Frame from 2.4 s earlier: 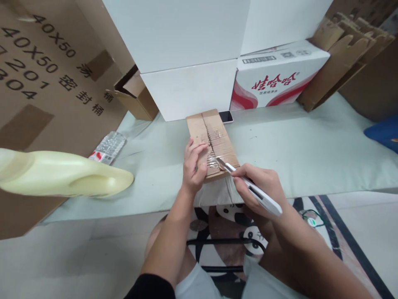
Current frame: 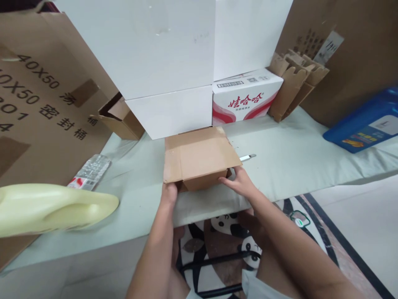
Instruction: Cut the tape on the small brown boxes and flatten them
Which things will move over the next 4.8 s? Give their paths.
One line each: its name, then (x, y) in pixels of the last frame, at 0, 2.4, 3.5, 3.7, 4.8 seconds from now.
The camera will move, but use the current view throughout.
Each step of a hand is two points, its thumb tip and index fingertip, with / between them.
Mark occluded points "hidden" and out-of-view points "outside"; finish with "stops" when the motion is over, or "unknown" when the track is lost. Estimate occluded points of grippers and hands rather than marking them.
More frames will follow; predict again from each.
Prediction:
small brown cardboard box: (200, 158) (199, 179) (320, 116) (342, 105) hidden
left hand: (173, 169)/(178, 166) (155, 171)/(162, 169) (172, 166)/(178, 162) (173, 164)/(178, 162) (179, 160)/(185, 160)
right hand: (218, 176)/(221, 162) (254, 155)/(240, 160) unknown

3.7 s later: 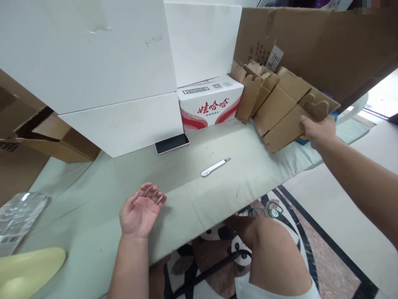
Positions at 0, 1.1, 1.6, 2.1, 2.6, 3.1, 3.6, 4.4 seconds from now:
small brown cardboard box: (291, 110) hidden (238, 97) hidden hidden hidden hidden hidden
small brown cardboard box: (59, 140) (59, 140) (59, 140) (55, 142) (76, 196) (145, 214) (149, 204) (132, 186)
left hand: (140, 192)/(147, 186) (148, 184)/(156, 182) (106, 210)/(121, 202) (16, 261)/(49, 245) outside/(27, 291) (54, 240)/(88, 229) (108, 216)/(92, 200) (83, 206)/(126, 195)

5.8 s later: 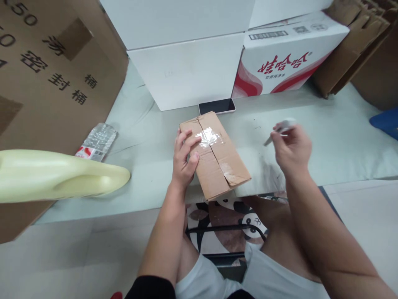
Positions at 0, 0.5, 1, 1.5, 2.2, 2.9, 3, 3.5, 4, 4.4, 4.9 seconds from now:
white utility knife: (280, 130) (292, 141) (236, 154) (232, 162) (248, 139) (240, 145) stops
small brown cardboard box: (215, 155) (216, 155) (211, 156) (211, 158) (199, 150) (213, 146) (212, 147) (220, 138) (214, 137) (212, 135) (213, 167)
left hand: (197, 154)/(201, 139) (198, 154)/(202, 140) (198, 155)/(203, 141) (198, 155)/(203, 143) (176, 146)/(179, 135) (189, 150)/(178, 131) (189, 152)/(178, 132) (179, 148)/(176, 139) (156, 143)/(175, 140) (170, 148)/(180, 141) (180, 153)/(176, 148)
right hand: (269, 133)/(271, 131) (303, 127)/(287, 132) (227, 155)/(221, 153) (222, 158)/(219, 158) (240, 151)/(240, 139) (240, 162)/(238, 136) (239, 161)/(239, 136) (254, 153)/(263, 127) (240, 154)/(253, 129) (245, 150)/(242, 138) (265, 151)/(259, 147)

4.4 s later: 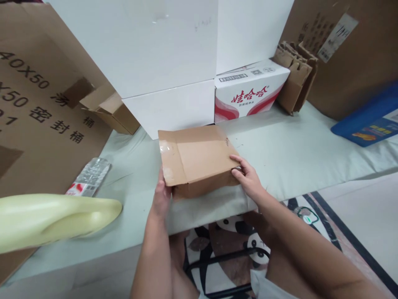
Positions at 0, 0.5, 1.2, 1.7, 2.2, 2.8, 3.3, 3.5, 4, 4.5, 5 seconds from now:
small brown cardboard box: (198, 160) (201, 190) (192, 165) outside (316, 81) hidden hidden hidden (306, 98) stops
small brown cardboard box: (113, 110) (113, 110) (113, 110) (113, 110) (113, 110) (113, 110) (113, 118) (117, 147) (177, 195) (198, 183) (191, 189)
left hand: (161, 177)/(171, 168) (172, 179)/(169, 175) (144, 171)/(152, 164) (169, 167)/(172, 165) (175, 161)/(179, 161) (139, 181)/(139, 198) (117, 189)/(122, 205) (90, 208)/(103, 219) (117, 186)/(121, 171) (157, 173)/(147, 164) (158, 175)/(164, 170)
right hand: (230, 170)/(228, 158) (246, 169)/(242, 165) (237, 167)/(231, 167) outside (305, 91)/(314, 81) (135, 153)/(126, 150) (110, 135)/(108, 132) (131, 161)/(128, 158) (232, 225)/(207, 218) (222, 188)/(226, 169) (232, 178)/(222, 167)

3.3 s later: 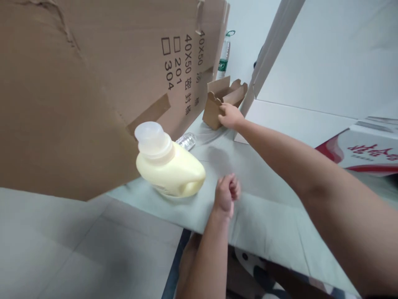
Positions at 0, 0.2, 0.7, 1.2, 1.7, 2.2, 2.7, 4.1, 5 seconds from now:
white utility knife: (319, 212) (319, 212) (319, 212) (319, 212) (319, 212) (319, 212) (319, 212) hidden outside
small brown cardboard box: (223, 104) (227, 132) (305, 218) (314, 215) (295, 214) (315, 190) (325, 196) (320, 196) (321, 197)
left hand: (235, 173)/(227, 188) (221, 179)/(223, 194) (255, 174)/(251, 160) (281, 180)/(267, 164) (278, 182)/(276, 179) (283, 182)/(276, 196) (305, 194)/(292, 179) (327, 214)/(319, 201) (327, 213)/(320, 203)
right hand: (219, 118)/(215, 113) (251, 153)/(242, 148) outside/(379, 279) (356, 242)/(389, 228) (368, 236)/(339, 212) (388, 257)/(352, 216) (377, 243)/(341, 216) unknown

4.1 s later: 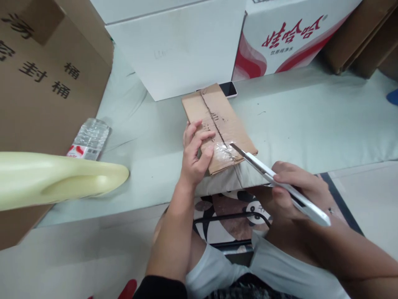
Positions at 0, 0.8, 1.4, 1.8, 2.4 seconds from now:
white utility knife: hidden (260, 186) (284, 204) (264, 159) (251, 131)
small brown cardboard box: (219, 129) (219, 129) (220, 130) (228, 128) (199, 121)
left hand: (212, 147)/(214, 135) (211, 146)/(215, 137) (211, 144)/(214, 135) (241, 168)/(226, 127) (156, 139)/(147, 128)

